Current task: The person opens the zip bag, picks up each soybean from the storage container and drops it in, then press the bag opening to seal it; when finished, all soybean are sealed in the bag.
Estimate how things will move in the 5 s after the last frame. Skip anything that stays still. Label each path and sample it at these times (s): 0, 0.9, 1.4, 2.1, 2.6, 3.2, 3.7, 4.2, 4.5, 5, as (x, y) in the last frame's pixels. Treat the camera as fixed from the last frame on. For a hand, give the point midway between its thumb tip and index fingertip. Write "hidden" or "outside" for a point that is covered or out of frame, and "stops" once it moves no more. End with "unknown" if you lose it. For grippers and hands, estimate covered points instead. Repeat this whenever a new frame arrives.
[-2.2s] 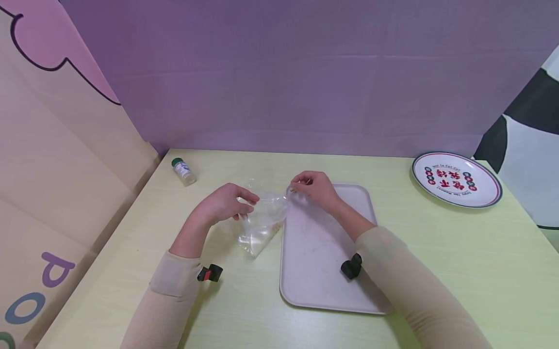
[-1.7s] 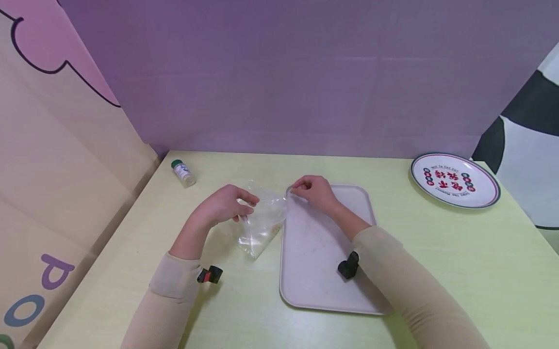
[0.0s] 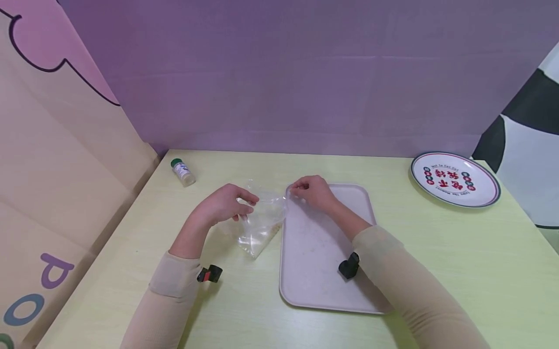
soybean: (289, 190) (279, 189) (270, 197) hidden hidden hidden hidden hidden hidden hidden
right hand: (302, 190) (290, 188) (282, 197) (283, 195) (302, 176) (303, 185) (301, 188) (301, 191) stops

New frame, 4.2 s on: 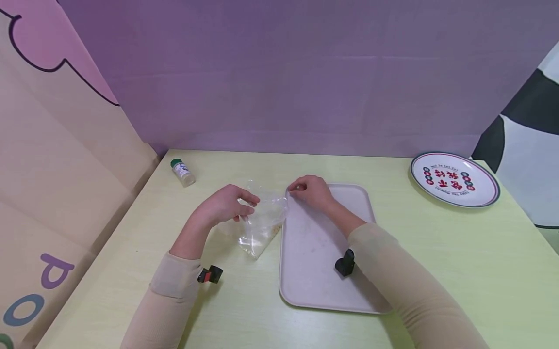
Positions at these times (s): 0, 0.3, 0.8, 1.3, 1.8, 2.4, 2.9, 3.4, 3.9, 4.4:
soybean: (288, 190) (287, 191) (286, 193) (286, 193) (286, 188) (277, 190) (273, 200) (274, 200) hidden hidden
right hand: (300, 191) (300, 192) (298, 193) (299, 193) (297, 188) (288, 189) (285, 200) (288, 199) (296, 181) (300, 186)

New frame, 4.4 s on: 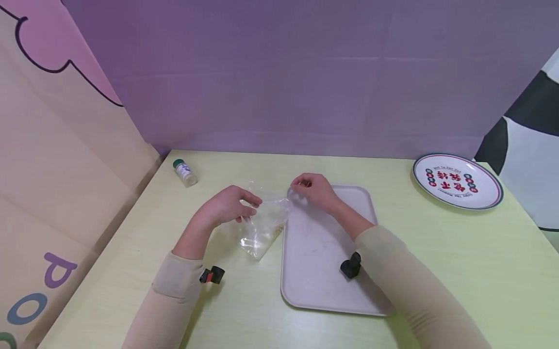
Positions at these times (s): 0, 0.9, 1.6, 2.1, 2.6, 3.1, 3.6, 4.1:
soybean: hidden (293, 190) (290, 191) (289, 192) (290, 190) (287, 188) (281, 194) (278, 200)
right hand: (302, 187) (304, 189) (301, 192) (300, 193) (302, 190) (298, 189) (293, 195) (290, 201)

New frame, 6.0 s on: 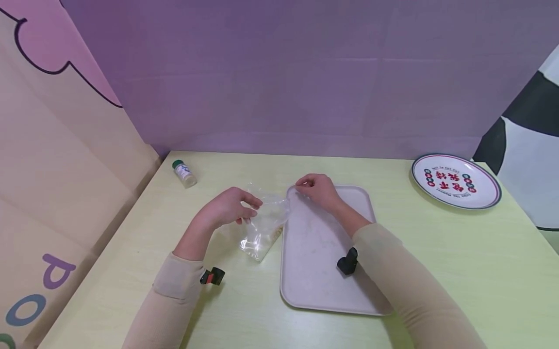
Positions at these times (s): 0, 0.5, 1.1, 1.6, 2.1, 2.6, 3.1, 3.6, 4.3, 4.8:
soybean: (297, 191) (296, 190) (295, 192) (285, 190) (278, 189) (271, 199) hidden hidden hidden hidden
right hand: (306, 187) (306, 190) (306, 191) (297, 189) (289, 188) (283, 200) (282, 203) (300, 181) (298, 200) (296, 205)

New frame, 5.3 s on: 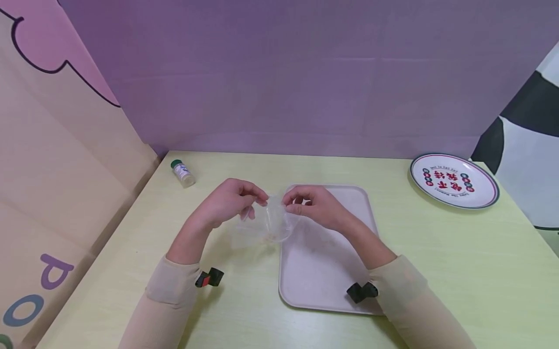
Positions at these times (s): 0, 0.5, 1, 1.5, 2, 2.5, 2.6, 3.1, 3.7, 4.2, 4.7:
clear plastic zip bag: (265, 221) (264, 222) (265, 221) (264, 213) (268, 219) (264, 218) (261, 218) (260, 211) (261, 207) (272, 215) (272, 220)
left hand: (274, 199) (274, 199) (274, 201) (280, 186) (290, 205) (283, 196) (282, 194) (274, 180) (273, 178) (285, 191) (286, 199)
right hand: (294, 206) (291, 207) (294, 210) (298, 198) (295, 201) (293, 193) (290, 196) (287, 204) (289, 200) (294, 194) (293, 197)

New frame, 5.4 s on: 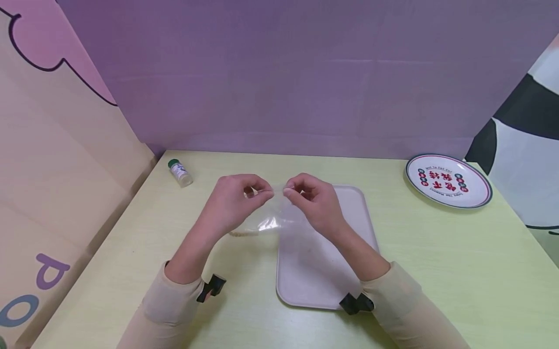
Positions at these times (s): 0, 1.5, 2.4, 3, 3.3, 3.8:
clear plastic zip bag: (273, 212) (278, 210) (278, 209) (282, 205) stops
left hand: (284, 194) (282, 195) (280, 195) (276, 189) (275, 189) (268, 188)
right hand: (295, 191) (298, 190) (297, 190) (305, 183) (304, 185) (308, 181)

